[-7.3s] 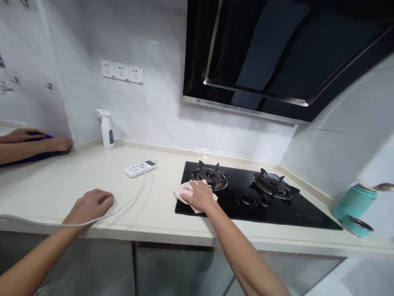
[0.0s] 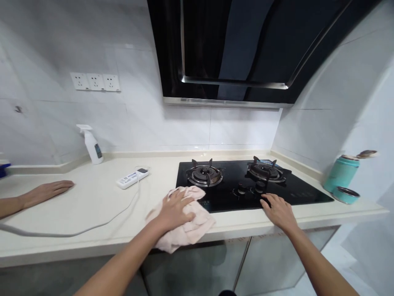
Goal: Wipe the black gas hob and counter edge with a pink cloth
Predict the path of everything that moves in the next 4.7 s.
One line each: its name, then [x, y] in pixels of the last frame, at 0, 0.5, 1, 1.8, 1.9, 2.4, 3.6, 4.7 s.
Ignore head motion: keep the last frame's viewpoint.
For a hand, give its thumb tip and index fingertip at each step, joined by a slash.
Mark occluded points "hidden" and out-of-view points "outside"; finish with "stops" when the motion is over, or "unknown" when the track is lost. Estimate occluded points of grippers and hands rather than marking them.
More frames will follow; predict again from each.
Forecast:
pink cloth: [183, 220] [161, 229] [135, 241] [210, 229] [184, 236] [64, 252] [250, 230] [287, 219]
right hand: [263, 201]/[262, 197] [263, 201]/[262, 197] [264, 201]/[263, 198] [265, 202]/[264, 198] [264, 202]/[263, 198] [264, 202]/[263, 198] [275, 198]/[270, 196] [281, 232]/[269, 212]

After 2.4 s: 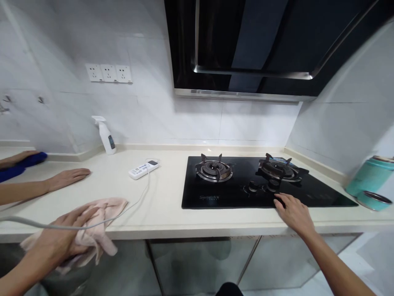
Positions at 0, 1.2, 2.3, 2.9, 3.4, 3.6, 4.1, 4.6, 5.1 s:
pink cloth: [83, 232] [260, 227] [301, 220] [347, 238] [331, 201] [330, 196] [294, 206] [304, 199] [285, 184]
left hand: [89, 239]/[98, 212] [264, 242]/[271, 215] [186, 206]/[184, 194] stops
right hand: [276, 200]/[275, 196] [290, 197]/[284, 195] [292, 233]/[281, 211] [356, 225]/[361, 211] [312, 188]/[318, 182] [307, 185]/[310, 182] [282, 203]/[281, 201] [282, 181]/[284, 181] [257, 178]/[257, 182]

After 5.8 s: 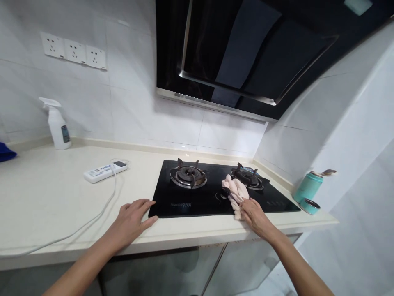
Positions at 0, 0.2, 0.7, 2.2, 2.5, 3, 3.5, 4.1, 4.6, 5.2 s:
pink cloth: [236, 194] [239, 198] [239, 200] [271, 204] [220, 208] [203, 187] [203, 198] [258, 232] [175, 210] [269, 206]
right hand: [243, 211]/[239, 215] [247, 215]/[247, 221] [233, 194]/[232, 186] [269, 209]/[269, 203] [221, 216]/[221, 209] [200, 192]/[205, 183] [203, 204]/[206, 196] [261, 233]/[259, 228] [166, 225]/[168, 206] [272, 210]/[273, 205]

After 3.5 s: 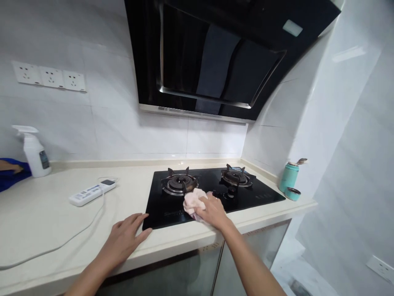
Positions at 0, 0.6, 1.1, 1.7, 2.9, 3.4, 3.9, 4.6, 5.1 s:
pink cloth: [196, 203] [248, 224] [169, 219] [259, 200] [174, 233] [240, 207] [271, 208] [160, 267] [195, 213]
right hand: [196, 209]/[198, 201] [251, 225]/[249, 221] [161, 236]/[162, 216] [261, 203]/[262, 199] [165, 250]/[170, 237] [241, 211]/[243, 207] [268, 207]/[272, 204] [162, 292]/[166, 270] [204, 214]/[203, 206]

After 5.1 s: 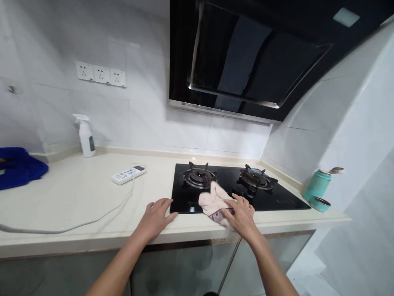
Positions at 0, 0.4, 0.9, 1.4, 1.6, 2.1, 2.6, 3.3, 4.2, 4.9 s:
pink cloth: [216, 205] [202, 203] [178, 219] [226, 217] [225, 216] [166, 228] [165, 231] [226, 232] [218, 185] [209, 204]
left hand: [174, 212]/[173, 202] [177, 211]/[172, 194] [167, 201]/[169, 194] [172, 206]/[174, 205] [170, 205]/[174, 202] [154, 205]/[158, 199] [155, 249]/[158, 221] [231, 232]/[234, 222] [232, 188]/[234, 178] [222, 203]/[220, 191]
right hand: [225, 207]/[224, 200] [198, 208]/[199, 197] [176, 229]/[175, 224] [229, 220]/[230, 217] [225, 223]/[229, 214] [143, 248]/[145, 221] [183, 242]/[179, 222] [236, 203]/[231, 205] [235, 202]/[232, 207] [234, 205]/[232, 208]

